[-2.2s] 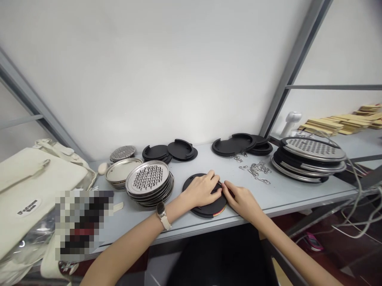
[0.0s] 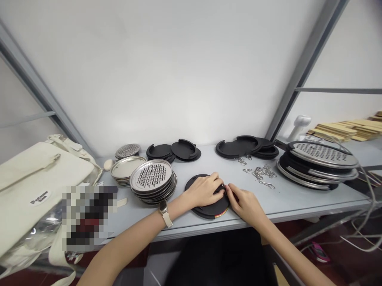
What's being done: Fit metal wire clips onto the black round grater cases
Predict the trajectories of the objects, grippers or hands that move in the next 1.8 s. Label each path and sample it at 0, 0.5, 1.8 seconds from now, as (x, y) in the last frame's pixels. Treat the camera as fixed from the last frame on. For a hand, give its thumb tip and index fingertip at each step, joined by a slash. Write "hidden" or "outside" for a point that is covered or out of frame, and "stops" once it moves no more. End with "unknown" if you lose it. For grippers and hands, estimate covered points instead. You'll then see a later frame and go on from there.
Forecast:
left hand: (224, 191)/(221, 187) (221, 189)/(222, 182) (215, 189)/(220, 186)

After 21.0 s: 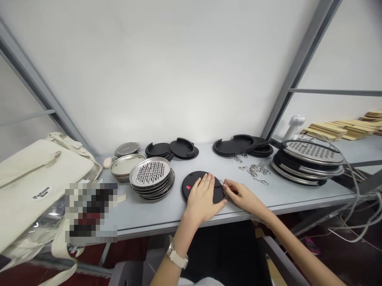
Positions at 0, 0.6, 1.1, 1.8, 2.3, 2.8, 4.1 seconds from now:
black round grater case: (203, 189) (200, 188) (202, 188) (197, 184) (198, 192) (200, 204) (200, 197)
metal wire clip: (223, 184) (220, 182) (223, 186) (243, 187) (231, 171) (238, 179) (260, 180)
left hand: (226, 199)/(214, 176) (223, 195)/(212, 174) (225, 196)/(214, 175) (220, 190)/(207, 171) (222, 205)/(212, 180) (216, 222)/(218, 195) (210, 211)/(211, 197)
right hand: (223, 186)/(230, 194) (220, 180)/(224, 187) (223, 185)/(228, 192) (244, 194)/(251, 204) (233, 173)/(234, 176) (239, 184)/(235, 178) (263, 181)/(264, 183)

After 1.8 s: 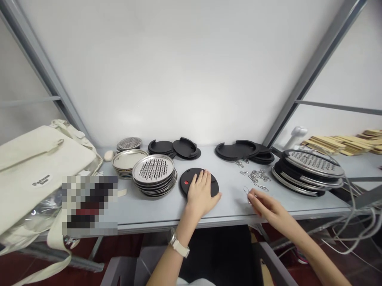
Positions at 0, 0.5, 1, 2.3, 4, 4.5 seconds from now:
black round grater case: (199, 185) (201, 194) (202, 206) (203, 198) hidden hidden
metal wire clip: (247, 192) (234, 176) (240, 184) (262, 187) hidden hidden
left hand: (222, 193)/(210, 173) (224, 208)/(215, 183) (217, 225)/(221, 198) (212, 213)/(215, 200) (207, 200)/(199, 207) (212, 206)/(211, 212)
right hand: (247, 199)/(253, 210) (236, 177)/(236, 181) (241, 189)/(238, 183) (265, 188)/(266, 190) unknown

